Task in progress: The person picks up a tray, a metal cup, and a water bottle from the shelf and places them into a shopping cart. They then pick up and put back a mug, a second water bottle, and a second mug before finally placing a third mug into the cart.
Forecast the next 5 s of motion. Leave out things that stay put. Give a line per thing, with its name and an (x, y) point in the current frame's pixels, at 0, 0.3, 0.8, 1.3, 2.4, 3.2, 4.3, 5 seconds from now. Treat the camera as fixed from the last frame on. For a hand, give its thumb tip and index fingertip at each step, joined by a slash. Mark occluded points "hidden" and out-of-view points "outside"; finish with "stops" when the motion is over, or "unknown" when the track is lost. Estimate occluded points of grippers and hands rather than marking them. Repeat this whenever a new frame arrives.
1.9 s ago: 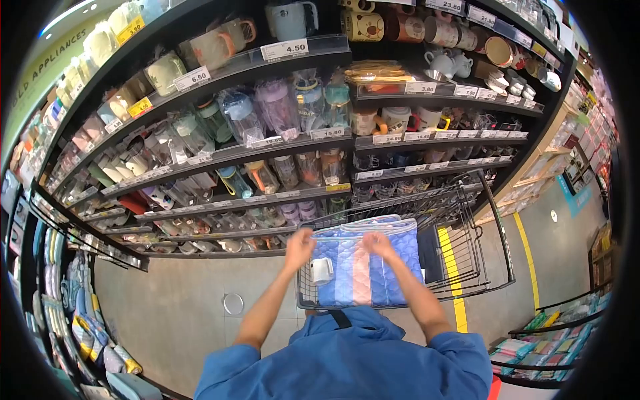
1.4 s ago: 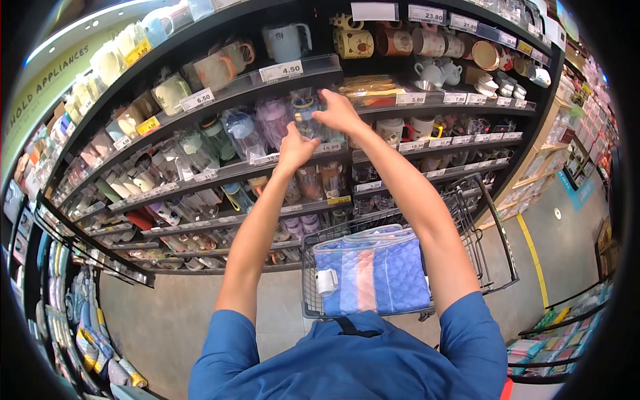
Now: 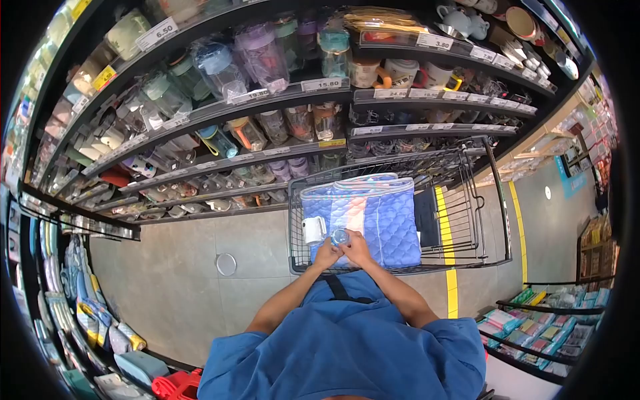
clear water bottle with blue lid: (339, 238) (336, 224) (341, 220) stops
clear water bottle with brown lid: (326, 121) (326, 121) (326, 121) (322, 112) (364, 224) (358, 236) (364, 234) (364, 234)
wooden spoon: hidden hidden hidden hidden hidden hidden (396, 28) (413, 47)
left hand: (345, 251)/(332, 236) (341, 247)/(326, 231) (318, 158)/(302, 136) (318, 127)/(310, 110) (362, 254)/(354, 235) (345, 260)/(338, 248) (382, 24)/(366, 12) (409, 57)/(407, 51)
right hand: (342, 245)/(347, 229) (345, 240)/(352, 225) (334, 152)/(343, 133) (322, 122)/(333, 112) (367, 245)/(374, 225) (356, 259)/(355, 255) (433, 29)/(435, 23) (451, 69)/(447, 45)

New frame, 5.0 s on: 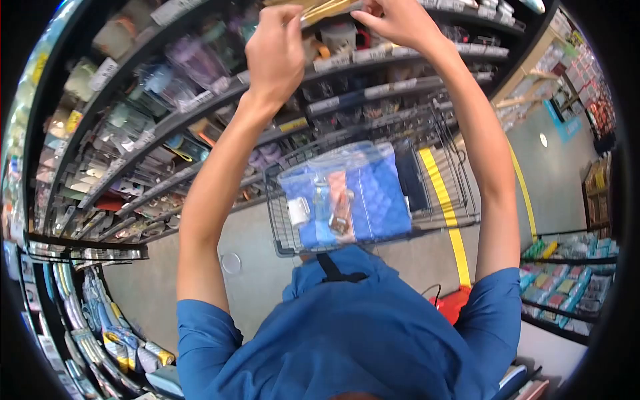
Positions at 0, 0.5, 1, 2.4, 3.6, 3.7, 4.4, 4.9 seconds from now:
wooden spoon: (328, 10) (370, 204) (359, 216) stops
metal tea strainer: hidden hidden hidden outside (369, 204) stops
left hand: (300, 22)/(298, 17) (360, 207)/(357, 204) (338, 166)/(337, 162) outside (341, 240)/(341, 229) (332, 242)/(331, 232) (318, 244)/(314, 241) (317, 246)/(314, 242)
right hand: (360, 18)/outside (381, 199)/(380, 196) (396, 152)/(395, 149) outside (380, 215)/(379, 213) (377, 217)/(375, 216) (371, 226)/(371, 225) (373, 223)/(372, 222)

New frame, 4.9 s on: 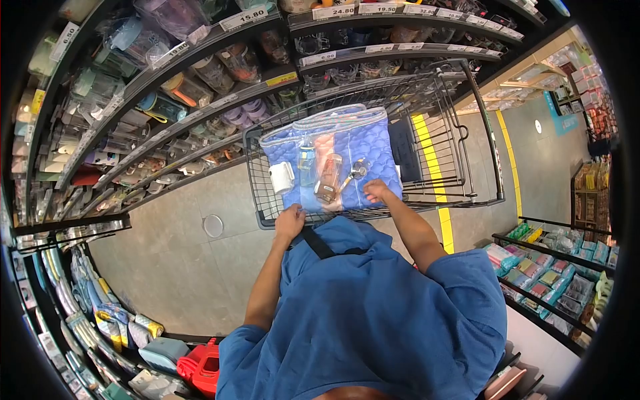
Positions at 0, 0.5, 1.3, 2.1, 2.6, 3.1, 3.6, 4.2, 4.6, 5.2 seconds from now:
left hand: (304, 213)/(300, 208) (290, 211)/(288, 206) (294, 211)/(290, 207) (293, 210)/(290, 210) (294, 210)/(291, 210) (294, 209)/(291, 209) (294, 208)/(292, 208) (296, 204)/(289, 209) (294, 206)/(285, 209) (291, 205)/(284, 205)
right hand: (363, 188)/(363, 188) (376, 190)/(379, 186) (390, 194)/(394, 195) (394, 192)/(399, 194) (397, 190)/(401, 193) (395, 191)/(400, 193) (395, 191)/(401, 193) (389, 196)/(395, 196) (387, 200)/(391, 200) (385, 201)/(388, 198)

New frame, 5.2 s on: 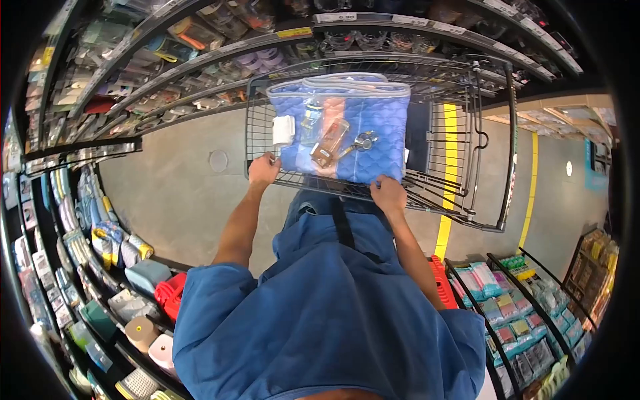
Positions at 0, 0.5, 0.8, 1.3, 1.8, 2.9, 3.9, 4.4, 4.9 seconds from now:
metal tea strainer: (364, 141) (364, 141) (364, 141) (364, 141) (364, 141) (366, 148) (363, 147) (333, 131) (303, 133)
left hand: (280, 161)/(274, 159) (278, 161)/(275, 160) (293, 156)/(293, 153) (341, 159)/(341, 158) (358, 145)/(355, 147) (365, 149)/(359, 148) (368, 151)/(366, 150) (324, 137)/(331, 138) (297, 153)/(309, 153)
right hand: (374, 183)/(380, 182) (375, 184)/(381, 181) (372, 173)/(378, 168) (380, 164)/(387, 160) (378, 150)/(380, 147) (379, 141)/(377, 148) (385, 163)/(386, 158) (344, 146)/(344, 136) (313, 139)/(308, 120)

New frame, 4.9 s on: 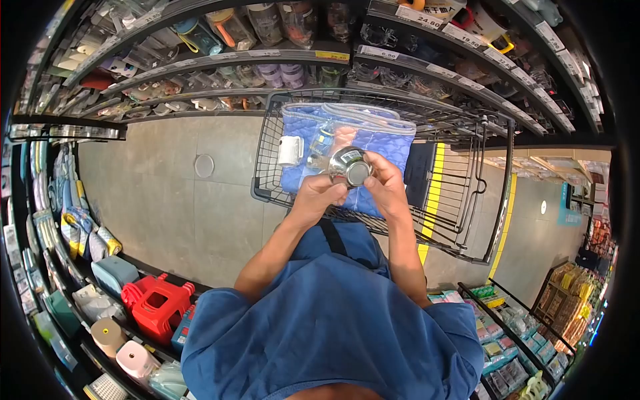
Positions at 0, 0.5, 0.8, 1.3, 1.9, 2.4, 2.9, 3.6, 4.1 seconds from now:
metal tea strainer: (351, 167) (383, 181) (379, 191) (376, 201) (356, 193) (360, 187) (355, 186) stops
left hand: (343, 186)/(350, 187) (353, 215)/(372, 197) (332, 203)/(372, 203) (333, 216)/(370, 218) (354, 225)/(368, 209) (361, 214)/(367, 188) (360, 212)/(366, 191) (355, 205)/(361, 191) (356, 203)/(363, 193)
right hand: (365, 176)/(358, 155) (400, 180)/(387, 152) (392, 189)/(376, 162) (390, 210)/(375, 165) (359, 174)/(334, 175) (365, 176)/(349, 178) (362, 176)/(343, 174) (365, 175)/(348, 171) (360, 179)/(345, 167)

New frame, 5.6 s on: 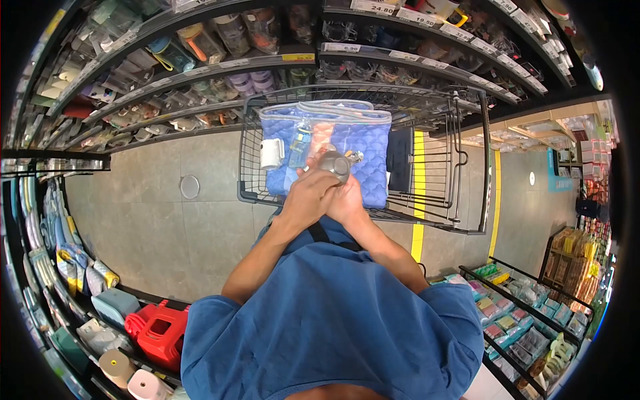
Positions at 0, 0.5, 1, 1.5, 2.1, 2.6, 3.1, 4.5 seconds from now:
metal tea strainer: (335, 167) (338, 166) (342, 179) (346, 146) (414, 85) outside outside hidden
left hand: (335, 187)/(338, 181) (329, 184)/(332, 178) (328, 189)/(334, 179) (337, 163)/(340, 153) (384, 76)/(392, 69) outside outside (299, 183)/(291, 168)
right hand: (343, 164)/(326, 153) (354, 154)/(335, 148) (348, 162)/(336, 159) (390, 144)/(379, 133) (454, 106)/(450, 87) outside outside (346, 184)/(353, 173)

